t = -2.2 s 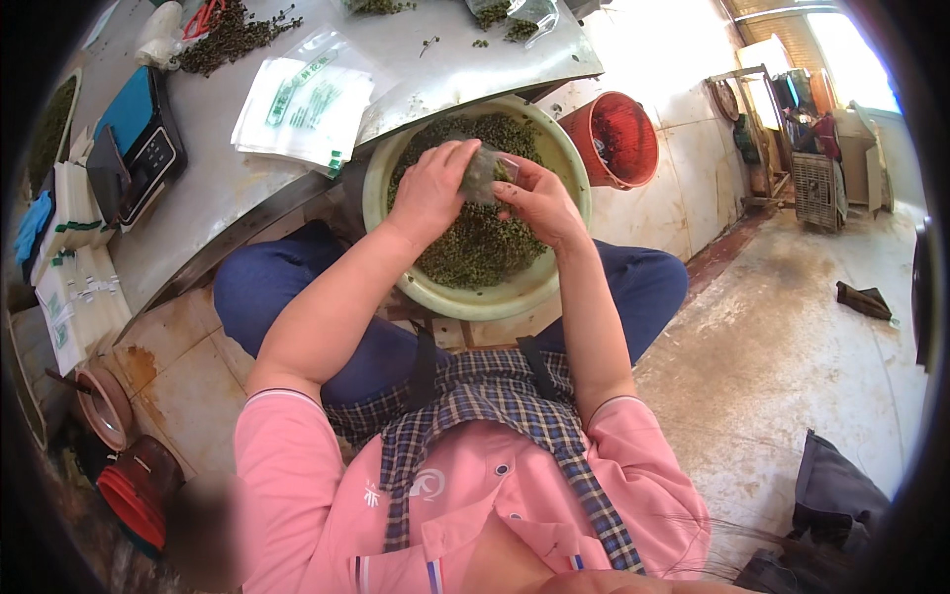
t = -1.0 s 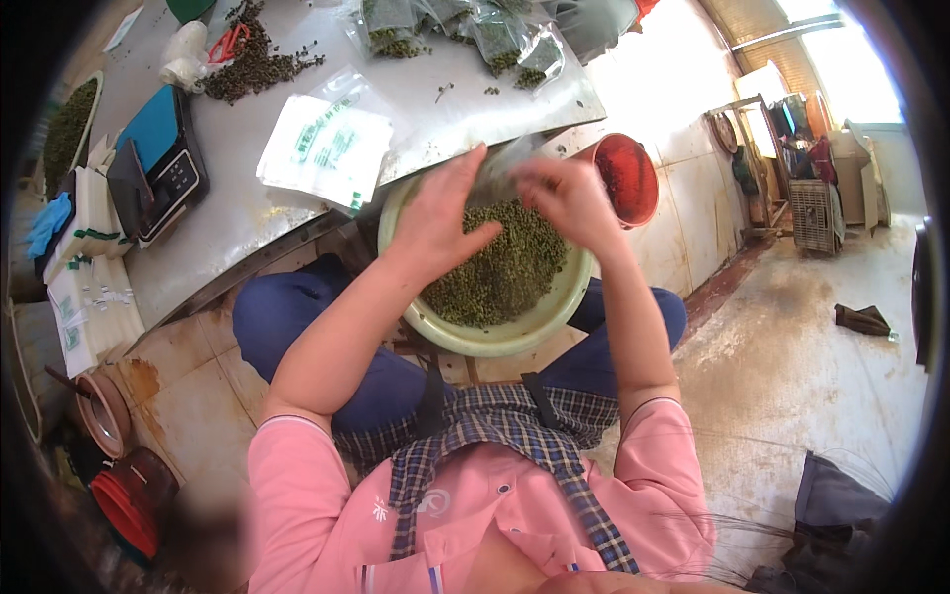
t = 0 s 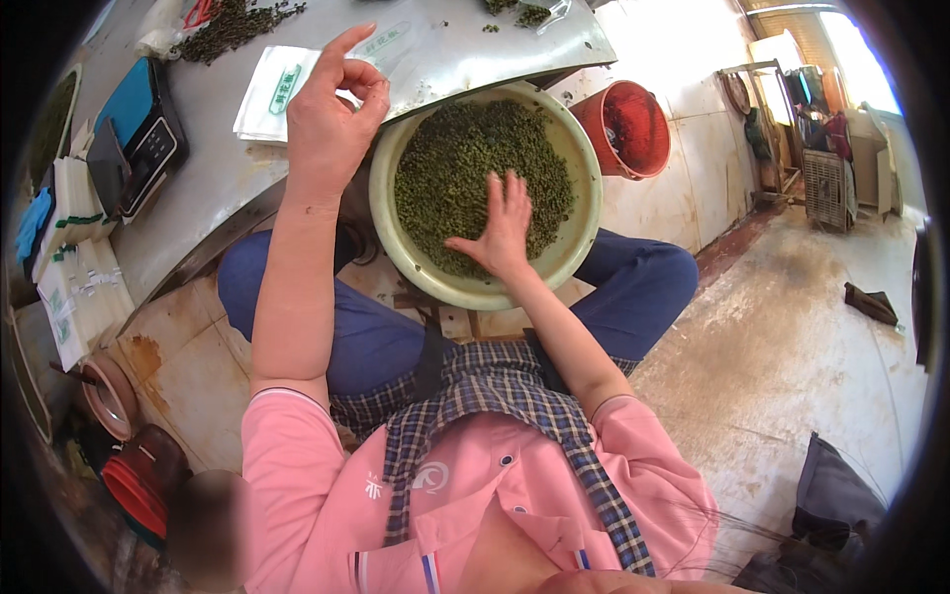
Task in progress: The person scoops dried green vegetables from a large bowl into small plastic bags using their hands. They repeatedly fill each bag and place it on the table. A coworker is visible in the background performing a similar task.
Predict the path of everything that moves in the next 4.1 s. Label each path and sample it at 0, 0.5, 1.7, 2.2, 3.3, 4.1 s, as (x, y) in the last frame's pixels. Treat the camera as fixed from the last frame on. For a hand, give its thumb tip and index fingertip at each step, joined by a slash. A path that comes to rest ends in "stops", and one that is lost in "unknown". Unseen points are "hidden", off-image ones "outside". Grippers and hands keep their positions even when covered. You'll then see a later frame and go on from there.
small clear plastic bag: (378, 59) (448, 153) (444, 142) (452, 140) (490, 152) (494, 157)
left hand: (378, 83)/(378, 65) (434, 139)/(444, 124) (465, 176)/(478, 138) (476, 180)/(486, 140) (501, 197)/(518, 148) (487, 175)/(493, 135)
right hand: (453, 239)/(495, 174) (518, 173)/(520, 160) (506, 172)/(493, 149) (512, 168)/(498, 155) (508, 178)/(510, 169) (532, 183)/(530, 167)

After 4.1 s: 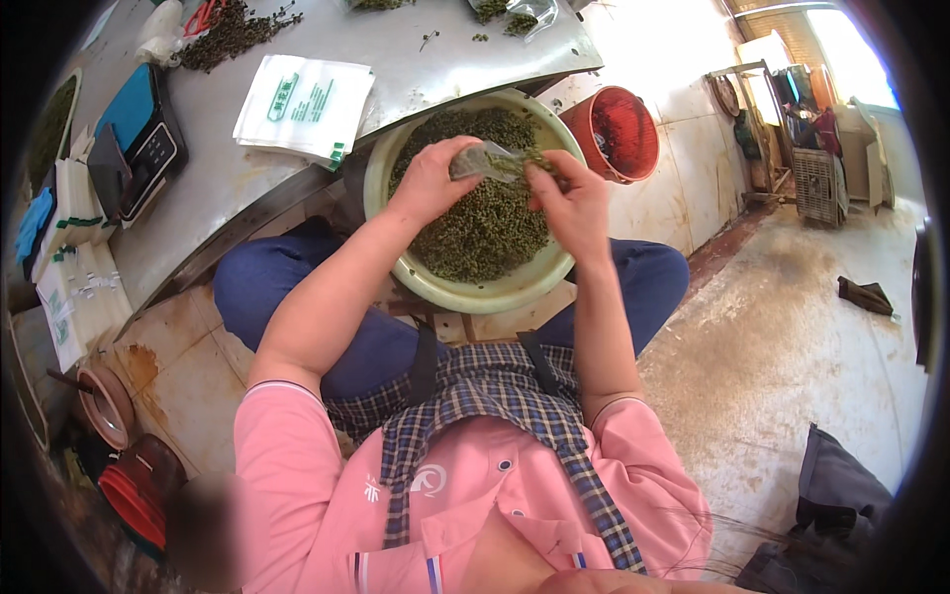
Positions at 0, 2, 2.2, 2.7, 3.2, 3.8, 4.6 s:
small clear plastic bag: (309, 107) (380, 108) (471, 176) (453, 160) (443, 155) (454, 156) (483, 161)
handful of green sprigs: hidden (450, 200) (465, 194) (508, 178) (500, 179) (497, 192) hidden
left hand: (477, 180)/(481, 140) (349, 71)/(351, 47) (406, 131)/(422, 107) (461, 166)/(464, 160) (471, 188)/(484, 159) (479, 196)/(486, 160) (465, 182)/(475, 142)
right hand: (520, 185)/(518, 170) (452, 215)/(452, 184) (496, 191)/(499, 167) (523, 185)/(521, 155) (480, 180)/(486, 159) (494, 176)/(490, 166) (525, 205)/(532, 171)

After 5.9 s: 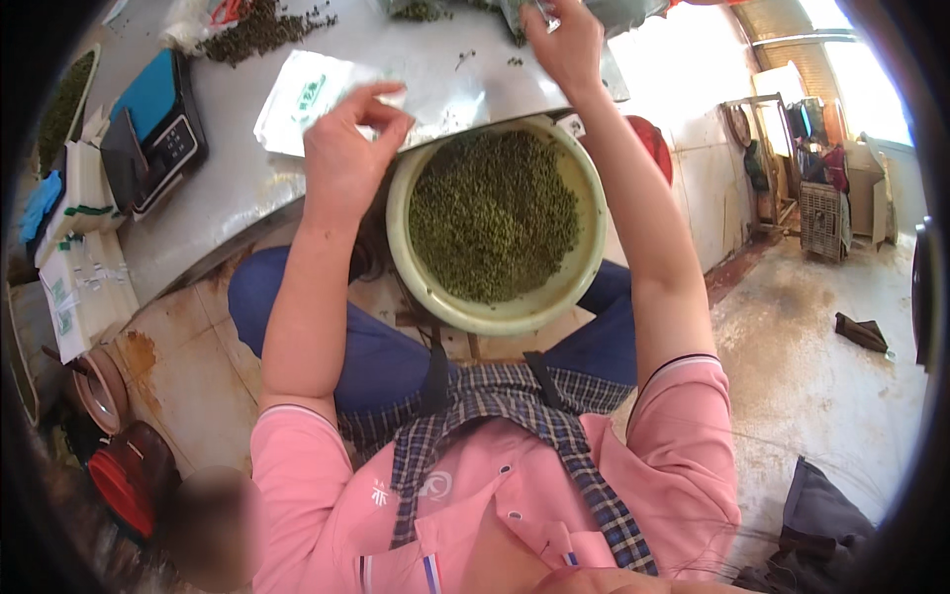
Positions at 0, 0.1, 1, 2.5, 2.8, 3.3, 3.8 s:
small clear plastic bag: (408, 107) (406, 103) (459, 167) (466, 165) (464, 170) (487, 176) (511, 184)
handful of green sprigs: hidden hidden (482, 208) (521, 192) (515, 193) hidden hidden
left hand: (405, 123)/(403, 84) (414, 110)/(413, 65) (449, 159)/(458, 145) (489, 205)/(503, 169) (491, 205)/(502, 167) (497, 204)/(509, 175) (485, 210)/(506, 159)
right hand: (524, 15)/outside (494, 112)/(491, 94) (477, 212)/(481, 196) (510, 204)/(518, 173) (512, 204)/(515, 176) (517, 208)/(535, 159) (537, 194)/(536, 183)

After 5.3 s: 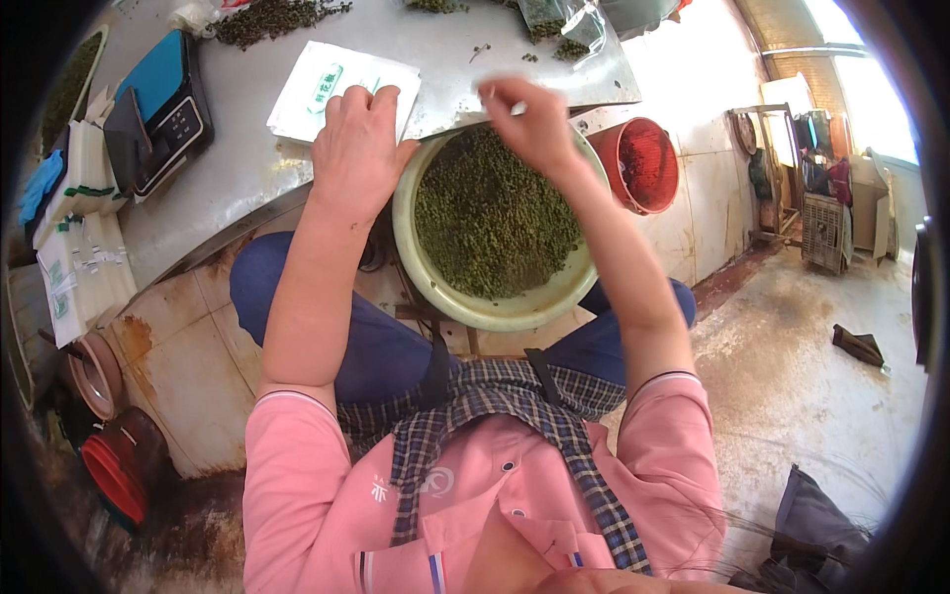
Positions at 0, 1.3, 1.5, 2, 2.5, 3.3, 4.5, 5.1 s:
small clear plastic bag: (350, 86) (461, 159) (484, 169) (467, 164) (482, 179) (527, 169) hidden hidden
small clear plastic bag: hidden (352, 95) (352, 95) (352, 95) (352, 95) (352, 95) (374, 70) (391, 80)
handful of green sprigs: hidden (550, 191) (553, 194) (526, 183) hidden hidden hidden hidden
left hand: (392, 122)/(395, 104) (461, 175)/(462, 164) (483, 178)/(489, 170) (501, 195)/(508, 169) (514, 209)/(529, 185) (499, 196)/(511, 151) (381, 97)/(384, 84) (392, 82)/(397, 69)
right hand: (484, 93)/(479, 80) (559, 199)/(554, 167) (570, 206)/(557, 162) (509, 195)/(514, 172) (515, 197)/(526, 173) (562, 187)/(570, 158) (487, 193)/(498, 163) (458, 240)/(459, 191)

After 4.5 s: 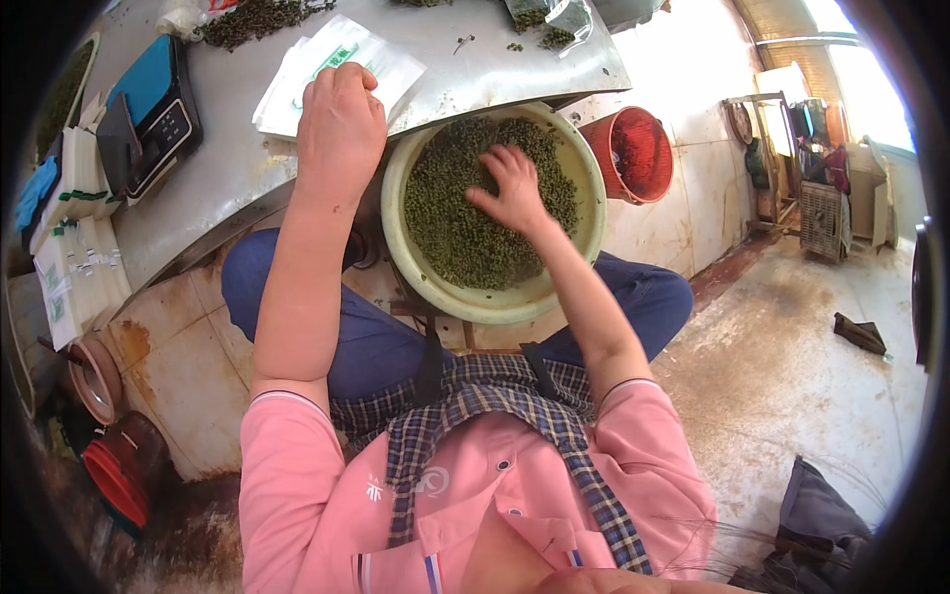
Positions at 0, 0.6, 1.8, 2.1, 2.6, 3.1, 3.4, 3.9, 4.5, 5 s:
small clear plastic bag: (356, 67) (373, 76) (470, 157) (461, 158) (463, 166) (471, 169) (472, 162) (476, 178) (506, 174) (511, 169)
left hand: (363, 94)/(366, 80) (372, 77)/(377, 65) (495, 199)/(508, 174) (487, 195)/(499, 162) (487, 196)/(496, 161) (498, 207)/(513, 176) (488, 191)/(498, 161) (505, 206)/(518, 183) (481, 189)/(494, 160) (498, 193)/(503, 153)
right hand: (477, 186)/(487, 155) (450, 235)/(448, 185) (508, 189)/(516, 172) (519, 193)/(511, 171) (516, 202)/(510, 175) (511, 202)/(519, 177) (511, 200)/(524, 169) (510, 201)/(528, 159) (565, 191)/(569, 172) (533, 204)/(531, 175)

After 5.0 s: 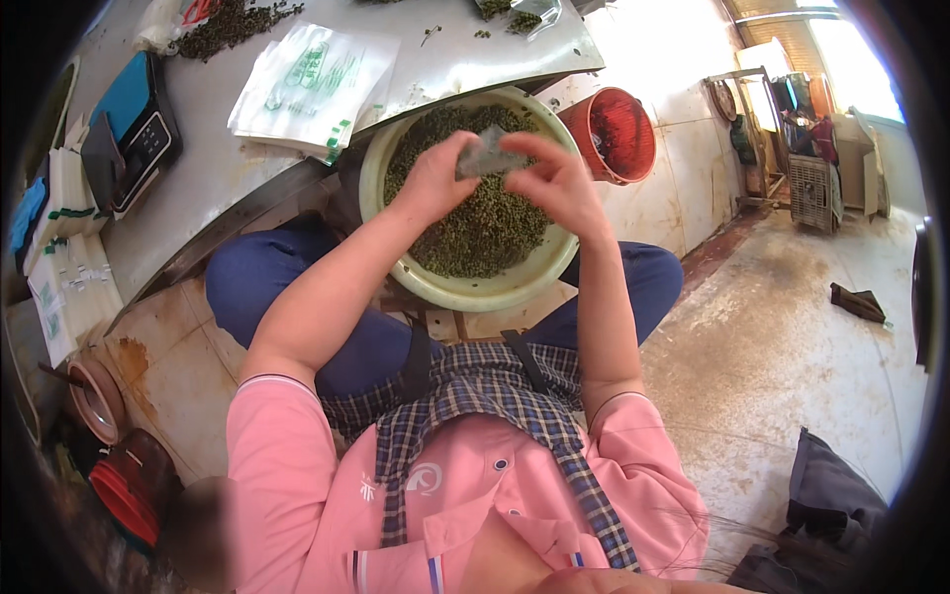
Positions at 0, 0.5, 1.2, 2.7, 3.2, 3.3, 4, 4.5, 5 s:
small clear plastic bag: (487, 154) (463, 129) (492, 151) hidden hidden hidden hidden hidden hidden
small clear plastic bag: (330, 80) (330, 80) (330, 80) (344, 70) (352, 68) (350, 71) (346, 73) (442, 159) (444, 148)
left hand: (476, 179)/(478, 140) (460, 157)/(454, 125) (484, 178)/(484, 137) (365, 88)/(364, 82) (362, 74)/(367, 53) (358, 73)/(362, 56) (370, 79)/(370, 59) (413, 124)/(420, 114) (452, 163)/(459, 152)
right hand: (510, 188)/(507, 159) (517, 189)/(514, 179) (510, 188)/(495, 158) (457, 243)/(465, 198) (440, 214)/(435, 195) (467, 182)/(472, 161) (441, 208)/(472, 139) (505, 164)/(502, 154) (511, 160)/(491, 153)

